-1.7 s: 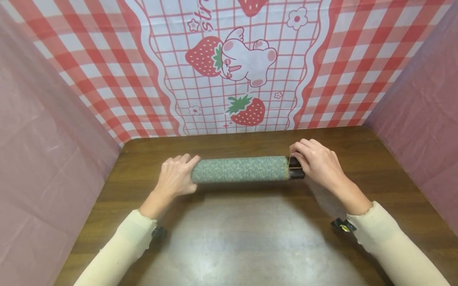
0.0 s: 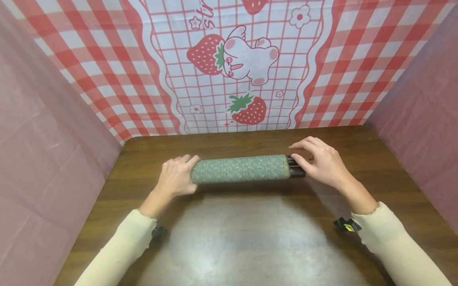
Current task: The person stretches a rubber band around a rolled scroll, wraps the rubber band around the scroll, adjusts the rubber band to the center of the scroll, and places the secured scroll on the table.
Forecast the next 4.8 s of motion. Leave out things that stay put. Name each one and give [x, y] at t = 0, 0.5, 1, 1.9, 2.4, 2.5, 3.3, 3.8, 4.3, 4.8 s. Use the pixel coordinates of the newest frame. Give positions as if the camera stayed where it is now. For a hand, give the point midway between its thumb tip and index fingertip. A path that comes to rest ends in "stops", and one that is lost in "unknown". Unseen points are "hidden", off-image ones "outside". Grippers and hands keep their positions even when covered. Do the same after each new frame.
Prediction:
green patterned rolled scroll: [233, 169] [234, 165] [233, 163] [233, 160] [232, 160] [232, 161] [233, 163] stops
yellow rubber band: [287, 165] [284, 157] [281, 152] [282, 141] [281, 136] [280, 136] [283, 141] [283, 140] [283, 142] [284, 147]
left hand: [202, 170] [204, 172] [205, 172] [208, 176] [204, 186] stops
right hand: [296, 153] [309, 143] [312, 147] [306, 153] [300, 151] [300, 150] [294, 147] [295, 148] [294, 149] [296, 154]

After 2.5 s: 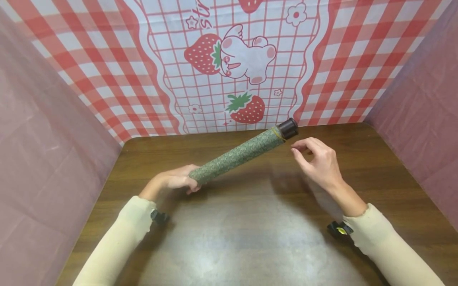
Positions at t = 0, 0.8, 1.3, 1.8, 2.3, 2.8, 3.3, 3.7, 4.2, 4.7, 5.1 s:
yellow rubber band: [278, 134] [281, 139] [281, 138] [281, 140] [282, 145] [281, 143] [281, 144] [281, 146] [281, 145] [278, 138] [281, 141]
right hand: [298, 148] [292, 145] [293, 146] [292, 147] [294, 152] [294, 150] [295, 154] [296, 158] [290, 158] [291, 150] [292, 146]

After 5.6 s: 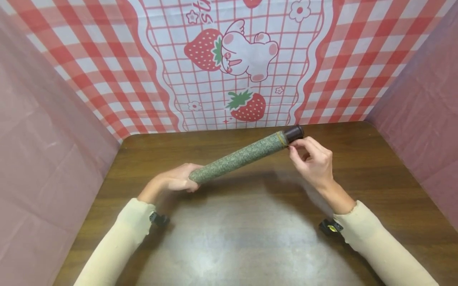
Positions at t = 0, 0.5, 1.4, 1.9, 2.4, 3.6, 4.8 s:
green patterned rolled scroll: [232, 160] [228, 158] [227, 158] [229, 157] [228, 157] [238, 163] [242, 162]
yellow rubber band: [283, 140] [278, 135] [275, 135] [277, 138] [274, 141] [287, 160] [294, 159]
left hand: [208, 181] [204, 179] [204, 176] [202, 172] [200, 168] [202, 165] [206, 164]
right hand: [296, 146] [296, 147] [293, 148] [298, 144] [297, 143] [289, 159] [297, 157]

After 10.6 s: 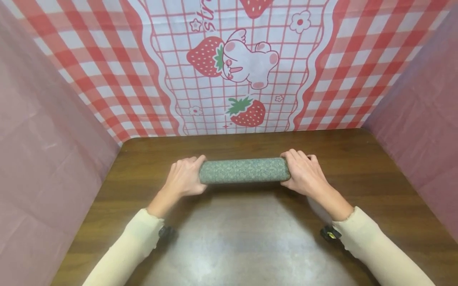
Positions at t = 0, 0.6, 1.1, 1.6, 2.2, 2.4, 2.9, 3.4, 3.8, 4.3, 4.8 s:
left hand: [210, 172] [211, 173] [210, 174] [211, 174] [216, 175] [215, 175] [217, 175] [220, 174] stops

